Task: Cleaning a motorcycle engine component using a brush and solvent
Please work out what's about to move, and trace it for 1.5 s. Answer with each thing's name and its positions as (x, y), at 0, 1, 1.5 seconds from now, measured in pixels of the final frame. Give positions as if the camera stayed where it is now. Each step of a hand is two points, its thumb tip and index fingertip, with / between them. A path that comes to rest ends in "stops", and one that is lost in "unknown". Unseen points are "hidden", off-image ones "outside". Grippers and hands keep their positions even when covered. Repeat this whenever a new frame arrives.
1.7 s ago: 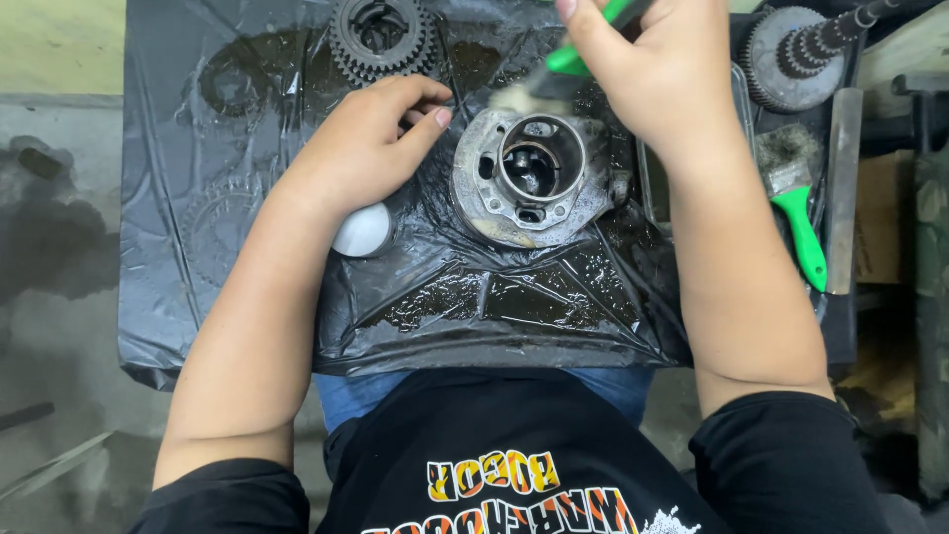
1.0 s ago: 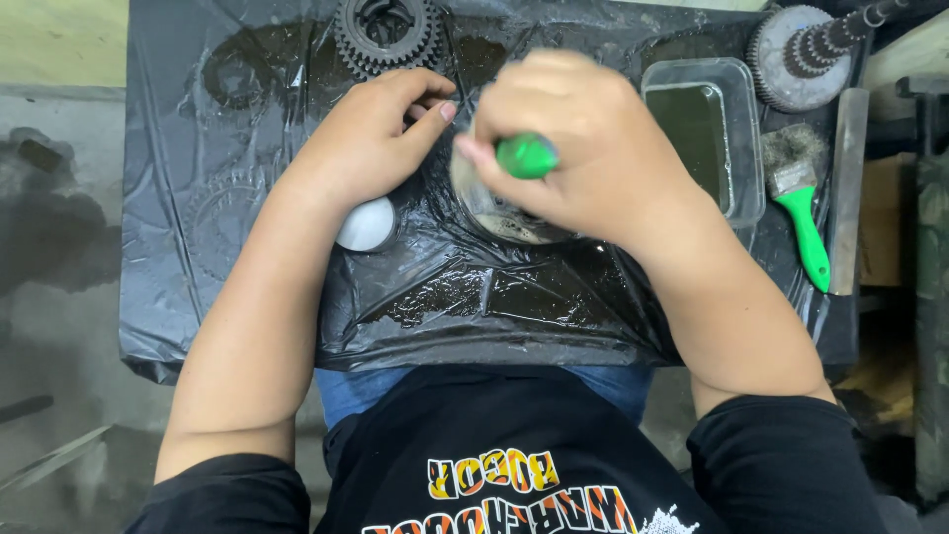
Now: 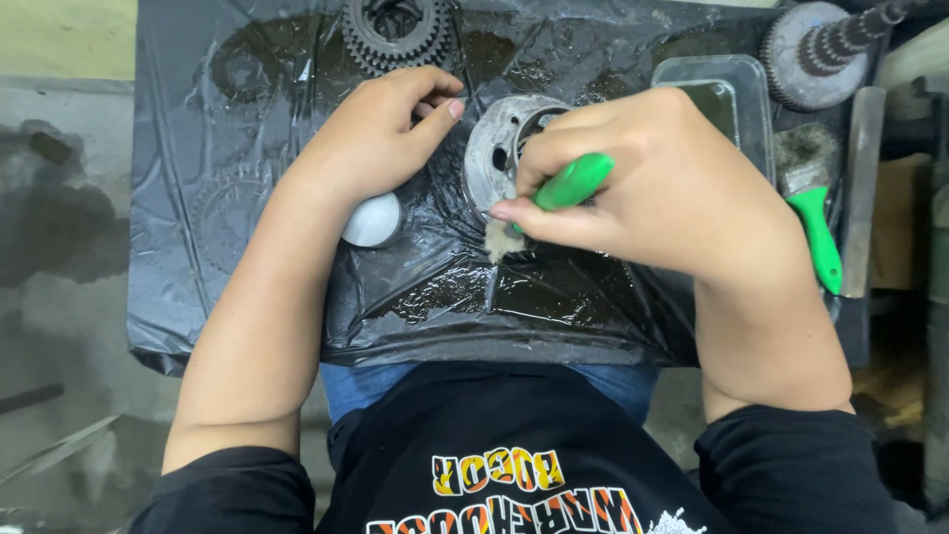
green-handled paintbrush with pale bristles: (552, 196) (532, 165) (527, 166)
left hand: (456, 109)/(460, 94) (444, 87)/(461, 78) (453, 91)/(462, 82)
right hand: (498, 208)/(546, 206) (485, 160)/(515, 177) (487, 158)/(528, 173)

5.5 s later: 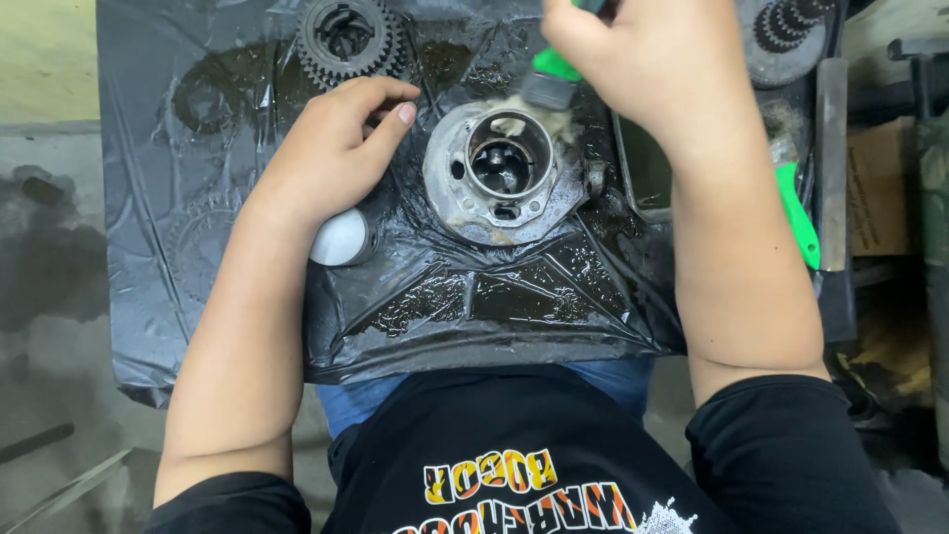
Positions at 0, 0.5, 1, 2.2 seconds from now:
green-handled paintbrush with pale bristles: hidden (555, 56) (559, 57) (583, 30)

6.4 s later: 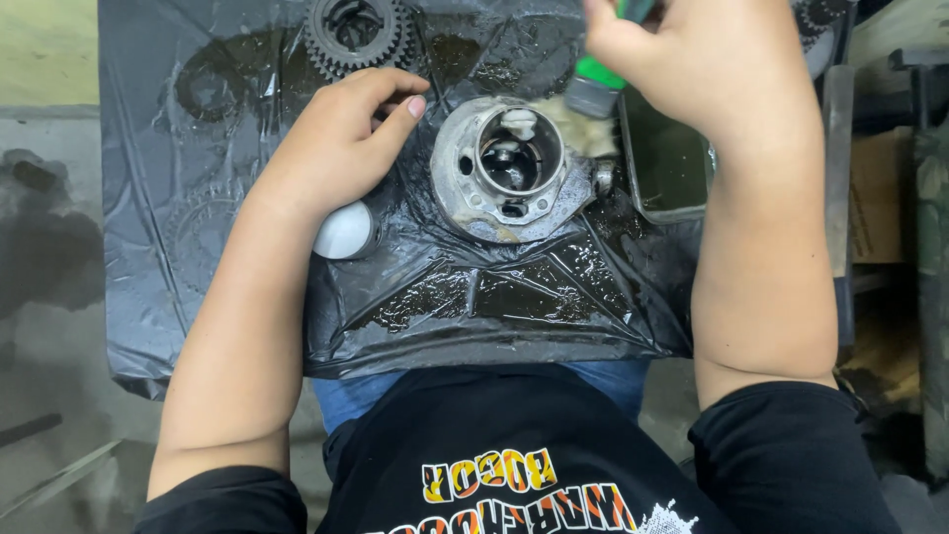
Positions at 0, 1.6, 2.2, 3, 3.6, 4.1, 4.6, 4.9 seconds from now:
green-handled paintbrush with pale bristles: hidden (606, 71) (613, 83) (612, 84) (640, 69) (665, 56) (697, 144) (697, 139)
left hand: (417, 105)/(427, 89) (418, 105)/(428, 89) (416, 103)/(427, 91) (417, 105)/(428, 90) (416, 99)/(429, 83) (422, 94)/(433, 57) (462, 57)/(486, 38) (455, 71)/(477, 54)

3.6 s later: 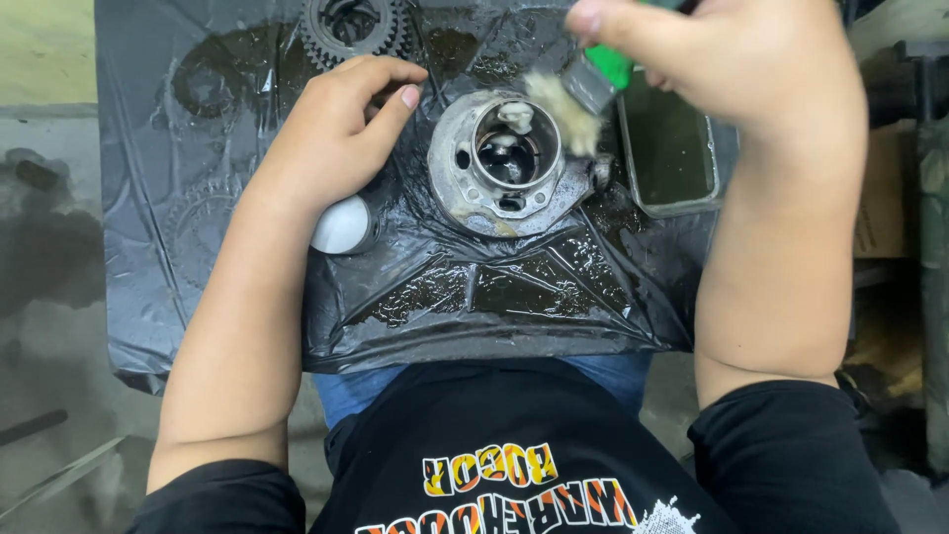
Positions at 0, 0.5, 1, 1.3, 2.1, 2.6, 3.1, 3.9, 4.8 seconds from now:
green-handled paintbrush with pale bristles: (634, 60) (659, 46) (692, 135) (692, 130) (704, 160) (706, 146) (698, 131) (700, 130) (706, 148)
left hand: (410, 93)/(424, 76) (415, 87)/(425, 49) (454, 49)/(479, 30) (448, 63)/(471, 46) (451, 85)/(470, 69) (446, 84)/(465, 55) (438, 72)/(458, 53) stops

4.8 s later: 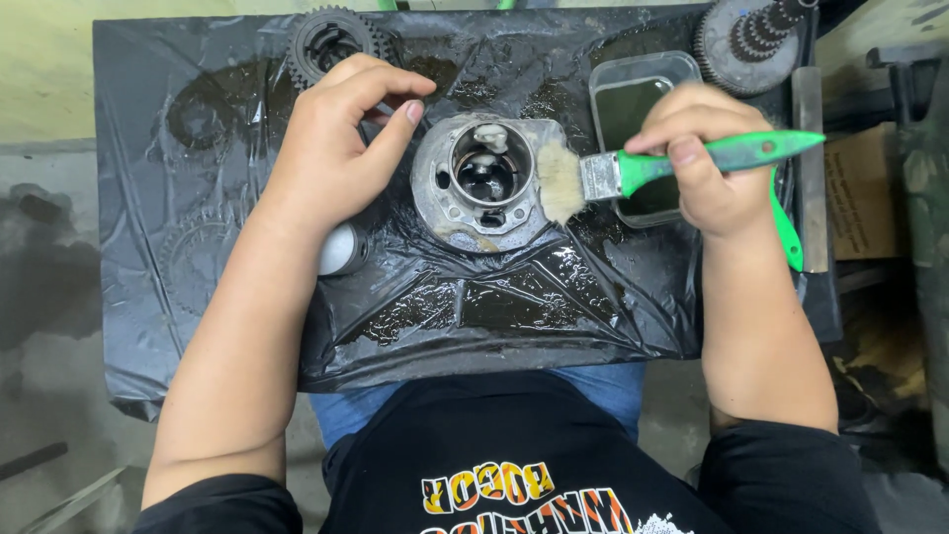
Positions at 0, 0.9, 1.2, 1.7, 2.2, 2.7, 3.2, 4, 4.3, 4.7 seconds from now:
green-handled paintbrush with pale bristles: (670, 163) (660, 146) (667, 158) (665, 170) (666, 167) (669, 165) (667, 158) (670, 159) (667, 166) (668, 154)
left hand: (413, 107)/(432, 91) (421, 114)/(437, 84) (460, 240)/(456, 79) (437, 263)/(455, 94) (441, 258)/(465, 100) (419, 112)/(421, 66) (353, 280)/(345, 217) (396, 161)/(387, 77) (408, 96)/(427, 32) (430, 130)/(439, 102)
right hand: (677, 136)/(635, 147) (665, 118)/(633, 135) (674, 130)/(640, 154) (674, 139)/(638, 160) (673, 137)/(638, 160) (675, 137)/(638, 156) (672, 132)/(639, 145) (670, 132)/(638, 151) (673, 137)/(640, 160) (676, 122)/(643, 148)

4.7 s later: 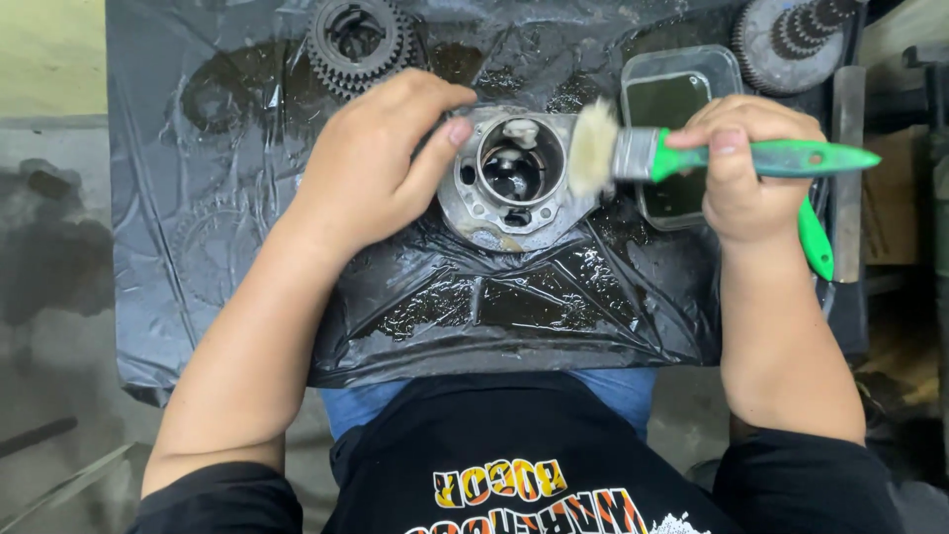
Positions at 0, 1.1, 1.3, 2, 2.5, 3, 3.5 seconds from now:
green-handled paintbrush with pale bristles: (709, 157) (703, 167) (707, 155) (706, 156) (669, 226) (659, 227) (671, 219)
left hand: (462, 124)/(470, 92) (476, 262)/(501, 104) stops
right hand: (722, 124)/(681, 149) (711, 132)/(672, 151) (720, 123)/(674, 146) (715, 124)/(673, 144) (664, 204)/(632, 214) (652, 220)/(626, 217) (671, 194)/(636, 208)

